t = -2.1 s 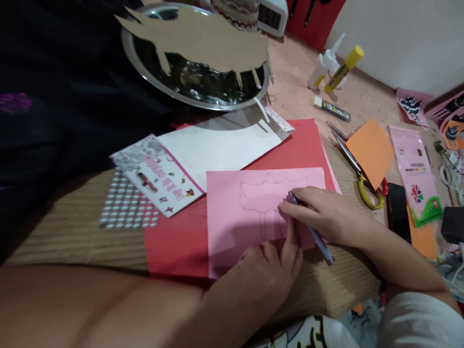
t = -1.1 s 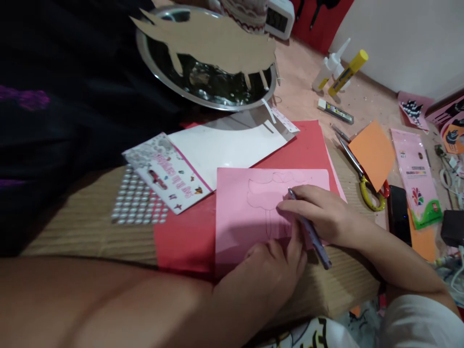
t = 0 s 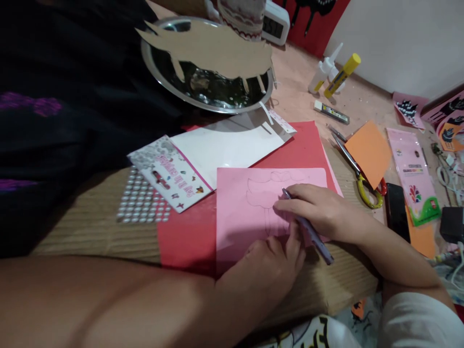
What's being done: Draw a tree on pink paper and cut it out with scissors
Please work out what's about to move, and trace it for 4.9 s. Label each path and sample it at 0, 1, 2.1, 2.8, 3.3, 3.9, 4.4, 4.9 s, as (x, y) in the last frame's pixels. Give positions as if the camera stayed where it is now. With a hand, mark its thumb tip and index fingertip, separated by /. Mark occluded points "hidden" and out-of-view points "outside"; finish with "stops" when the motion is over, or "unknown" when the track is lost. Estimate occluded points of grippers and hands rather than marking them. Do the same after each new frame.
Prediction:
purple mechanical pencil: (308, 227) (318, 218) (394, 170) (400, 141) (368, 143) (379, 147) (346, 147) (334, 147)
white sticker package: (213, 155) (233, 151) (285, 23) (307, 67) (305, 74) (306, 56) (268, 97) (262, 98)
rhinestone sticker sheet: (145, 197) (184, 212) (187, 124) (202, 120) (202, 90) (136, 45) (181, 121) hidden
left hand: (289, 252)/(291, 241) (199, 166)/(195, 136) (188, 94)/(191, 83) (207, 127)/(210, 123) (168, 78)/(158, 39) outside (149, 97)/(144, 87) unknown
right hand: (287, 217)/(273, 213) (294, 212)/(300, 207) (349, 163)/(377, 98) (379, 92)/(358, 107) (351, 109)/(338, 113) (362, 100)/(350, 107) (318, 125)/(312, 125) (312, 131)/(307, 121)

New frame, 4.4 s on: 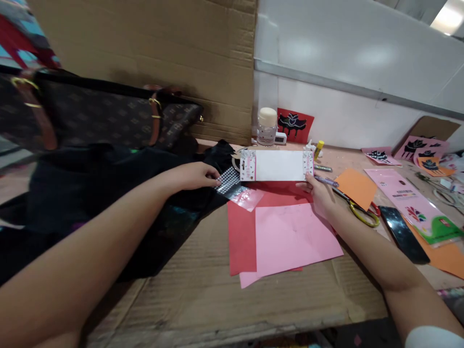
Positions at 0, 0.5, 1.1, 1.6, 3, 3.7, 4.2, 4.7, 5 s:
purple mechanical pencil: (325, 180) (319, 182) (316, 185) hidden (288, 177) (322, 184) (348, 228) (333, 212) (318, 194)
white sticker package: (277, 165) (274, 167) (276, 173) (278, 172) (269, 176) (202, 178) stops
rhinestone sticker sheet: (235, 187) (228, 140) (271, 177) (282, 185) hidden hidden (183, 178) stops
left hand: (224, 178)/(221, 175) (220, 147)/(217, 154) (258, 191)/(253, 162) (257, 191)/(252, 153) (260, 190)/(255, 161) (199, 161)/(189, 160) unknown
right hand: (304, 172)/(303, 173) (302, 175)/(299, 172) (294, 180)/(294, 184) unknown

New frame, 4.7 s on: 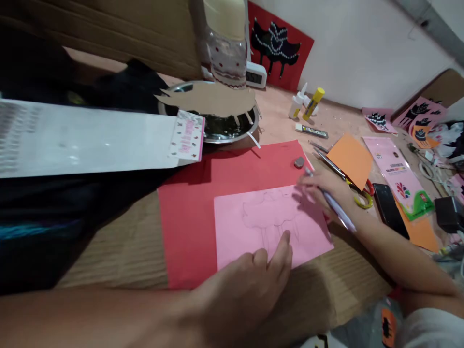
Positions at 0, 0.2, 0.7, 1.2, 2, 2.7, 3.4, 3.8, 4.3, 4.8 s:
purple mechanical pencil: (332, 202) (310, 170) (313, 228) (304, 233) (278, 101) (323, 144) (296, 152) (289, 150) (323, 199) (309, 199)
brown cardboard cutout: (214, 100) (214, 100) (214, 100) (214, 100) (211, 96) (258, 128) (247, 136) (237, 141) (243, 157) (243, 157)
small gray eraser: (299, 162) (294, 160) (288, 218) (281, 225) (309, 170) stops
left hand: (269, 278)/(301, 257) (268, 278)/(294, 256) (270, 277)/(288, 255) (269, 272)/(289, 252) (277, 272)/(291, 243) (274, 267)/(283, 246) unknown
right hand: (299, 187)/(294, 187) (295, 161)/(291, 161) (298, 220)/(285, 219) (288, 227)/(279, 227) (254, 99)/(273, 97) (306, 131)/(326, 130) (287, 144)/(298, 140) (278, 142)/(291, 138) (306, 194)/(313, 192) (301, 190)/(307, 188)

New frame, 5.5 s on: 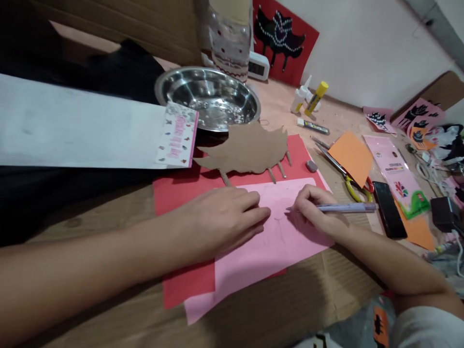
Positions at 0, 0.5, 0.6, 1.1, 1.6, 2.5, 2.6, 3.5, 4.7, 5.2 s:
purple mechanical pencil: (334, 208) (333, 216) (332, 217) (332, 215) (333, 215) (334, 213) (335, 212) hidden (318, 232) (318, 230)
small gray eraser: (311, 165) (311, 165) (311, 165) (311, 165) (311, 165) (311, 165) (311, 165) (311, 165) (284, 215) (285, 211)
left hand: (261, 220)/(260, 219) (254, 226)/(258, 226) (253, 224)/(258, 226) (258, 225)/(258, 225) (259, 226)/(258, 225) (259, 225)/(258, 225) (259, 225)/(258, 226) (249, 230)/(265, 238) (287, 266)/(298, 243) (278, 264)/(297, 242)
right hand: (289, 202)/(297, 211) (286, 211)/(305, 215) (286, 211)/(304, 216) (286, 209)/(305, 214) (286, 208)/(304, 213) stops

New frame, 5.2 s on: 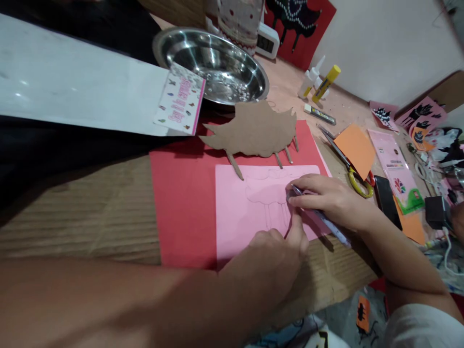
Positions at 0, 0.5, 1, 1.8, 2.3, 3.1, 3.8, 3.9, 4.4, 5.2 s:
purple mechanical pencil: (322, 217) (328, 189) (337, 202) (334, 202) (334, 201) (338, 199) (326, 191) (325, 191) (323, 191) (321, 191)
small gray eraser: (289, 197) (309, 165) (321, 170) stops
left hand: (278, 248)/(297, 230) (286, 250)/(294, 227) (286, 256)/(295, 231) (289, 258)/(296, 229) (288, 256)/(296, 228) (287, 257)/(296, 227) (289, 253)/(296, 228) (290, 254)/(296, 229) (292, 255)/(297, 228) (288, 256)/(296, 228)
right hand: (301, 204)/(289, 212) (308, 176)/(302, 176) (290, 195)/(306, 198) (291, 192)/(309, 199) (293, 191)/(309, 198) (293, 188)/(308, 195) (280, 194)/(298, 196) (278, 194)/(297, 196) (277, 193)/(297, 195) (274, 191)/(294, 195)

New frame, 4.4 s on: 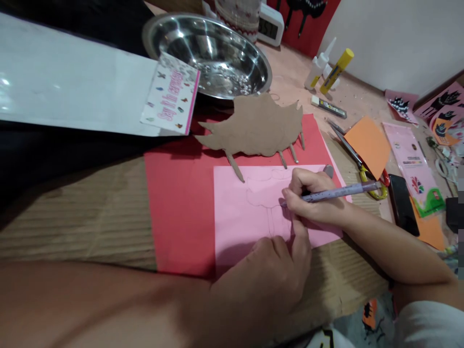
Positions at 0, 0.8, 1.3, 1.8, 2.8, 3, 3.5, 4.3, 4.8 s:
right hand: (280, 195)/(302, 198) (277, 193)/(299, 198) (278, 191)/(301, 197) (276, 191)/(299, 197) (279, 187)/(301, 196) (282, 185)/(302, 195) (285, 187)/(304, 193) (289, 191)/(309, 197) (289, 190)/(311, 197)

